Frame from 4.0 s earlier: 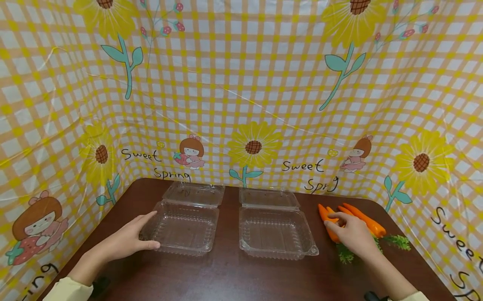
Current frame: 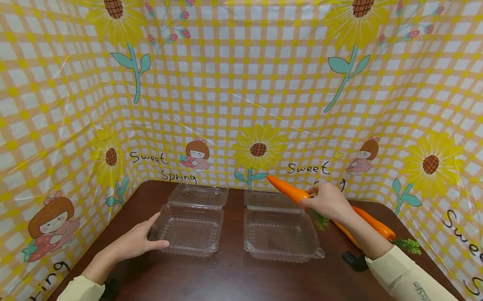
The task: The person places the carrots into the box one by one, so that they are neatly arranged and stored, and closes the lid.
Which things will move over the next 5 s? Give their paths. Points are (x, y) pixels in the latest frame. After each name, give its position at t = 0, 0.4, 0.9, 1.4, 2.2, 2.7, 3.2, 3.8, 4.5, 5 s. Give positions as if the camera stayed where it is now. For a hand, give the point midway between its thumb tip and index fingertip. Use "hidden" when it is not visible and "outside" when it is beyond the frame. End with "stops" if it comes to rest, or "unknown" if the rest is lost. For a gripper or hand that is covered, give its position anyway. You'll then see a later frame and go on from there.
orange toy carrot: (290, 191) (265, 187) (236, 193) (213, 201) (190, 219) stops
right hand: (314, 197) (291, 193) (261, 196) (240, 202) (218, 218) (218, 221) (221, 216) (254, 206) (314, 206) (339, 210)

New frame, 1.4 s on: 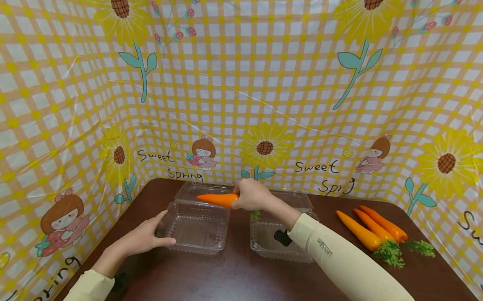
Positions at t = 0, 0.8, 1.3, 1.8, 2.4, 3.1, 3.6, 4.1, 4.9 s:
orange toy carrot: (219, 200) (197, 218) stops
right hand: (246, 201) (224, 217) (225, 220) (227, 215) (260, 205) (322, 206) (348, 210) (367, 217) (375, 233)

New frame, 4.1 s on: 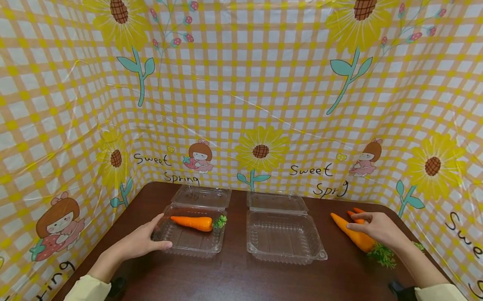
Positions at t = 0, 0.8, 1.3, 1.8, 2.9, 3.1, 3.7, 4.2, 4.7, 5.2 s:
yellow-orange toy carrot: (354, 233) (354, 234) (352, 235) (350, 231) (312, 200) (299, 195) (246, 196) (216, 205) (193, 220) (189, 232)
right hand: (360, 218) (367, 234) (366, 225) (369, 239) (331, 204) (318, 200) (267, 200) (238, 206) (221, 219) (213, 229)

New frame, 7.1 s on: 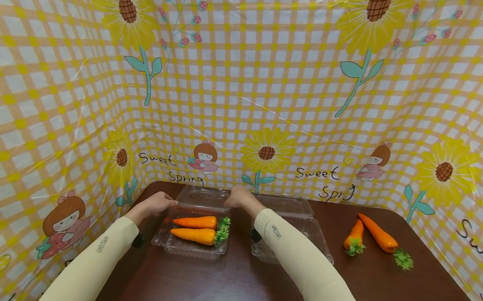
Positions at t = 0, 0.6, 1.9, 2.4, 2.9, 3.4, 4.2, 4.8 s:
left hand: (191, 203) (192, 202) (185, 182) (180, 193) (177, 206) (175, 219) (176, 229) (175, 244)
right hand: (241, 203) (241, 203) (246, 195) (242, 202) (241, 213) (241, 223) (243, 240) (242, 249)

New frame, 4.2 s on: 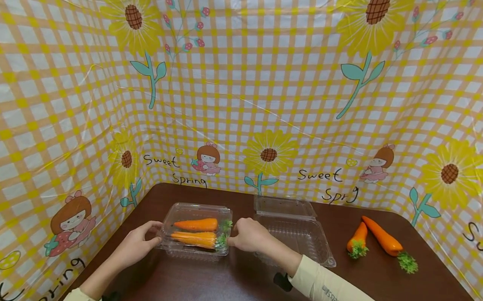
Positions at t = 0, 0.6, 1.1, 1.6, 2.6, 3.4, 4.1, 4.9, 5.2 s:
left hand: (179, 230) (178, 244) (178, 243) (178, 236) (178, 230) (187, 218) (248, 232) (272, 235) (274, 237)
right hand: (245, 241) (243, 250) (242, 249) (237, 244) (233, 243) (254, 226) (301, 215) (338, 221) (348, 225)

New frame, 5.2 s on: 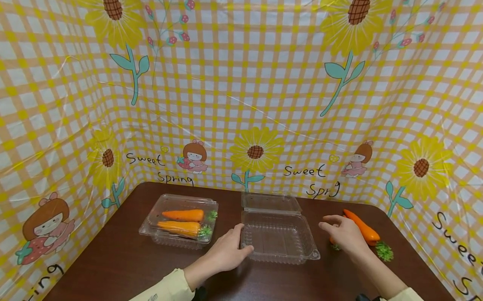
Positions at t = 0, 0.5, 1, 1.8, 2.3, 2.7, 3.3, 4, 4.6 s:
orange toy carrot: (334, 241) (340, 236) (347, 236) (348, 234) (345, 236) (338, 230) (313, 221) (284, 227) (277, 247)
right hand: (331, 218) (346, 220) (358, 226) (354, 223) (354, 225) (350, 232) (329, 226) (303, 232) (292, 234)

